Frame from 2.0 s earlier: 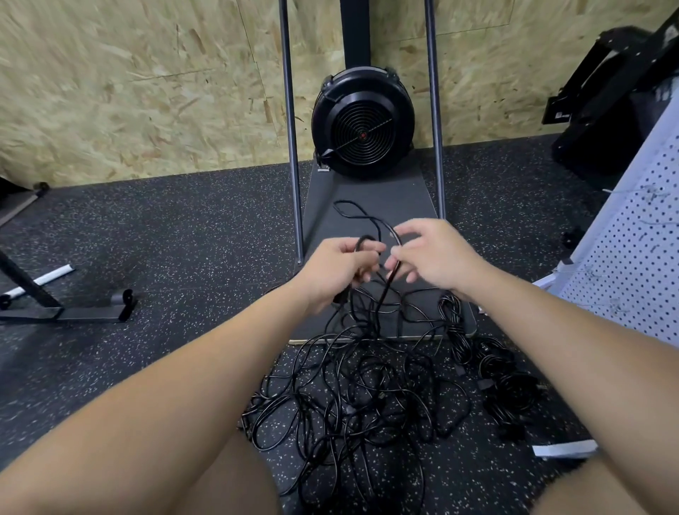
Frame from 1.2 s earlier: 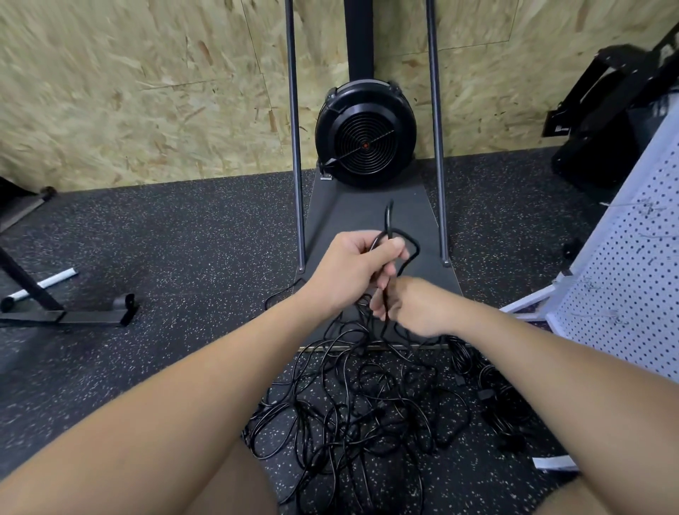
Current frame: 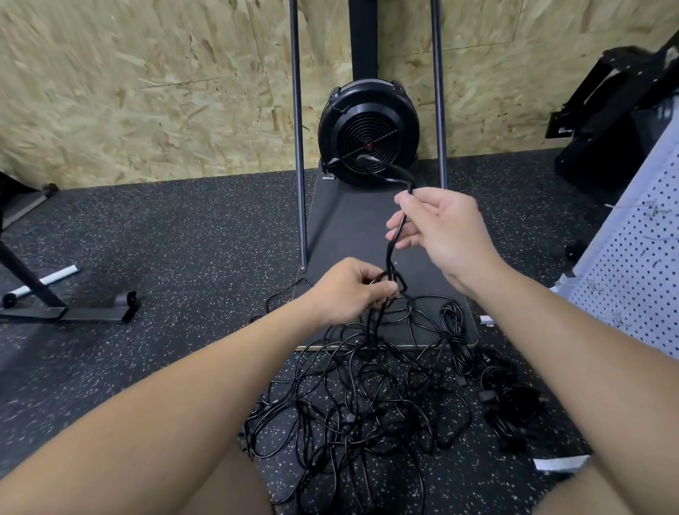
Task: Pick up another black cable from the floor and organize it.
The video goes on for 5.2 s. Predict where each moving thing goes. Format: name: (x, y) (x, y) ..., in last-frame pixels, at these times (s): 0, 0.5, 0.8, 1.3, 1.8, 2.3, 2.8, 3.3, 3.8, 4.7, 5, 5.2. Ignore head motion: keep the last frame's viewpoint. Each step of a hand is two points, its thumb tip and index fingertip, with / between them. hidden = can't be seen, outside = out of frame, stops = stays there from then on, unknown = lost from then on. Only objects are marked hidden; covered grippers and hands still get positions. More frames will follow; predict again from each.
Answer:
black power cable: (390, 260) (383, 260) (353, 272) (367, 286) (388, 220) (402, 228) (402, 249) (410, 237) (345, 200) (381, 259) (353, 244) (343, 242)
left hand: (392, 284)/(383, 301) (376, 237)/(379, 256) (343, 266)/(356, 276) (359, 286)/(365, 304) (352, 212)/(374, 217) (419, 255)/(412, 287) (431, 285)/(449, 301) (418, 248)/(414, 271) (354, 208)/(353, 223) (402, 275)/(400, 280) (360, 248)/(370, 259) (348, 254)/(357, 265)
right hand: (405, 199)/(395, 215) (391, 278)/(379, 280) (419, 241)/(412, 249) (396, 269)/(380, 264) (406, 242)/(400, 259) (421, 179)/(422, 199) (405, 181)/(405, 198) (436, 177)/(434, 200) (378, 330)/(364, 303) (387, 247)/(405, 264) (399, 283)/(413, 304) (395, 245)/(407, 270)

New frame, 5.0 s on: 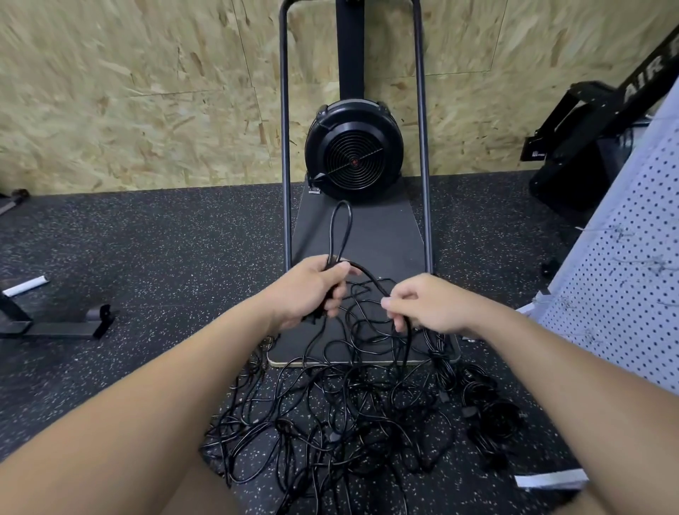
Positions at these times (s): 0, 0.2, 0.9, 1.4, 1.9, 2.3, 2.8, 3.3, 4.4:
black power cable: (339, 261) (329, 259) (380, 273) (383, 277) (340, 236) (295, 227) (354, 275) (357, 270) (375, 276)
left hand: (346, 266)/(356, 277) (334, 271)/(343, 282) (403, 295)/(395, 319) (378, 236)/(406, 289) (347, 239)/(353, 261) (304, 232)/(306, 250) (352, 230)/(365, 295) (362, 248)/(365, 286) (406, 294)/(394, 305)
right hand: (384, 301)/(398, 322) (380, 263)/(392, 288) (404, 218)/(406, 217) (412, 217)/(395, 220) (363, 326)/(354, 321) (377, 326)/(382, 337) (367, 264)/(362, 285) (374, 276)/(374, 282) (404, 222)/(391, 246)

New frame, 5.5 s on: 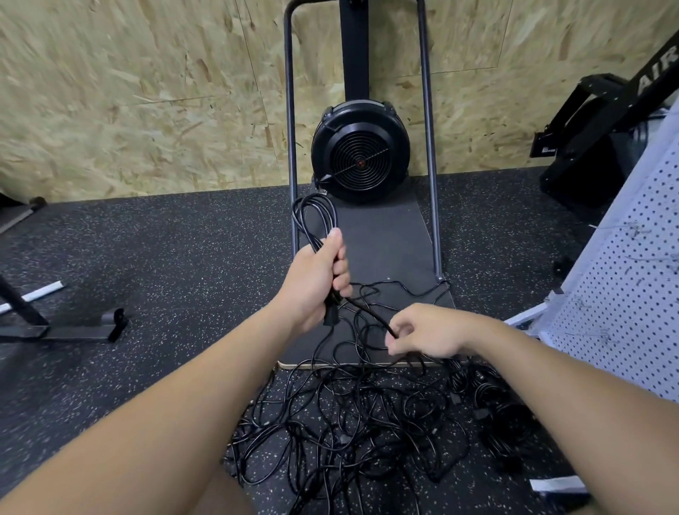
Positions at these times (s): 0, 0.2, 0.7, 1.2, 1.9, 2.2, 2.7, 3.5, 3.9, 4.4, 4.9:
black power cable: (317, 236) (310, 237) (364, 277) (368, 279) (367, 276) (391, 278) (387, 275) (308, 236) (353, 288) (357, 279) (345, 270)
left hand: (340, 230)/(340, 257) (330, 239)/(328, 265) (368, 253)/(383, 309) (393, 310)/(387, 306) (406, 313)/(391, 295) (434, 308)/(418, 294) (417, 287)/(412, 310) (332, 241)/(332, 264) (356, 229)/(359, 292) (380, 296)/(378, 314) (370, 280)/(371, 295)
right hand: (392, 347)/(404, 352) (405, 323)/(410, 333) (375, 284)/(381, 301) (381, 283)/(394, 292) (392, 224)/(394, 244) (397, 209)/(393, 225) (408, 225)/(393, 217) (392, 332)/(411, 345) (363, 271)/(371, 289) (389, 269)/(400, 254) (395, 260)/(392, 281)

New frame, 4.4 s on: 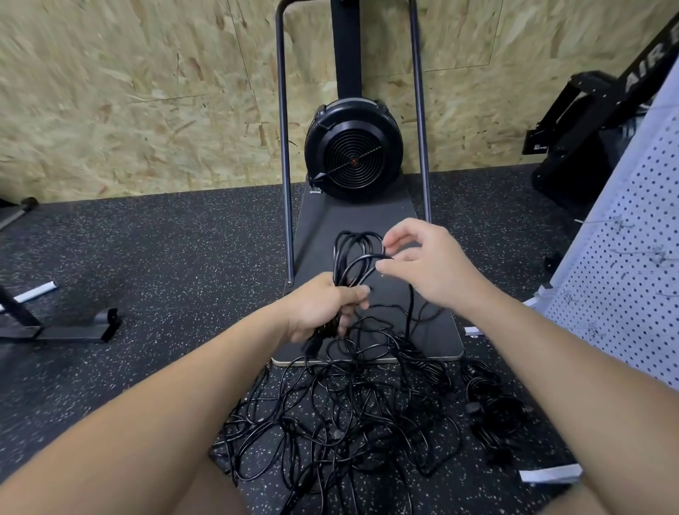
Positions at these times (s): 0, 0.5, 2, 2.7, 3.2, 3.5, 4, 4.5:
black power cable: (346, 274) (334, 265) (374, 265) (383, 273) (350, 236) (316, 226) (320, 247) (372, 280)
left hand: (369, 291)/(366, 308) (359, 275)/(360, 290) (399, 270)/(399, 285) (406, 290)/(392, 309) (370, 240)/(366, 280) (333, 228)/(336, 256) (330, 249)/(324, 278) (387, 298)/(373, 309)
right hand: (377, 263)/(388, 249) (383, 255)/(380, 276) (386, 204)/(411, 240) (387, 206)/(383, 237) (382, 275)/(364, 279) (359, 367)/(349, 353) (361, 267)/(354, 280) (377, 248)/(385, 259)

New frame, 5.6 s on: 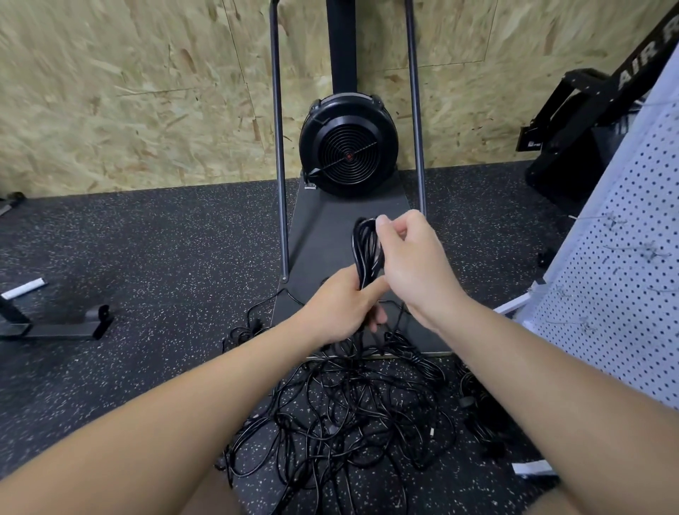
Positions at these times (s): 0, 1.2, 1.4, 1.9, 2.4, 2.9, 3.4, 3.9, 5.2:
black power cable: (367, 263) (377, 269) (383, 266) (386, 282) (337, 235) (304, 233) (362, 277) (326, 251) (380, 268)
left hand: (389, 279)/(382, 293) (398, 280)/(395, 314) (385, 254)/(397, 279) (411, 308)/(408, 328) (364, 240)/(364, 265) (327, 237)/(322, 262) (375, 312)/(377, 297) (343, 273)/(336, 278) (392, 272)/(395, 282)
right hand: (384, 216)/(386, 236) (390, 198)/(367, 234) (401, 188)/(363, 215) (387, 203)/(365, 249) (382, 323)/(358, 301) (365, 276)/(363, 294) (366, 264)/(387, 281) (383, 270)/(388, 293) (388, 218)/(396, 255)

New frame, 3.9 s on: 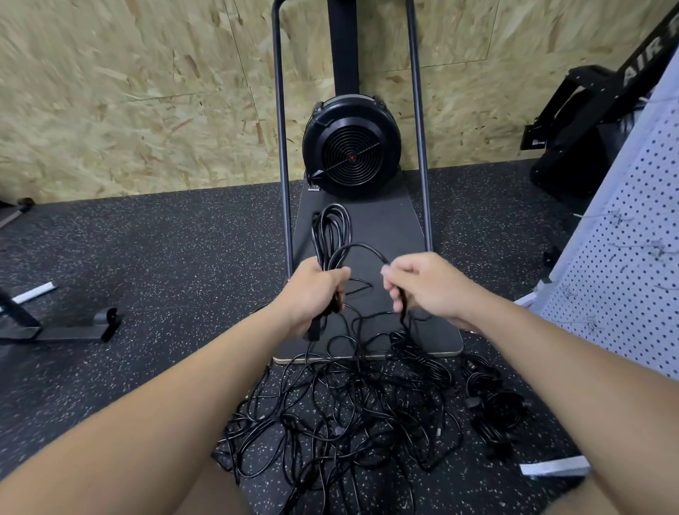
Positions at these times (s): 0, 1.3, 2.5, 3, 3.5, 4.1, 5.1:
black power cable: (330, 253) (384, 269) (361, 252) (298, 223) (367, 254) (327, 242) (331, 249)
left hand: (347, 274)/(340, 280) (396, 272)/(399, 282) (379, 262)/(379, 287) (318, 232)/(319, 252) (408, 268)/(386, 293) (349, 256)/(339, 275) (362, 262)/(364, 264)
right hand: (387, 270)/(392, 294) (391, 219)/(400, 256) (387, 265)/(379, 282) (374, 309)/(385, 317) (393, 228)/(387, 251) (394, 247)/(395, 274) (373, 294)/(389, 309)

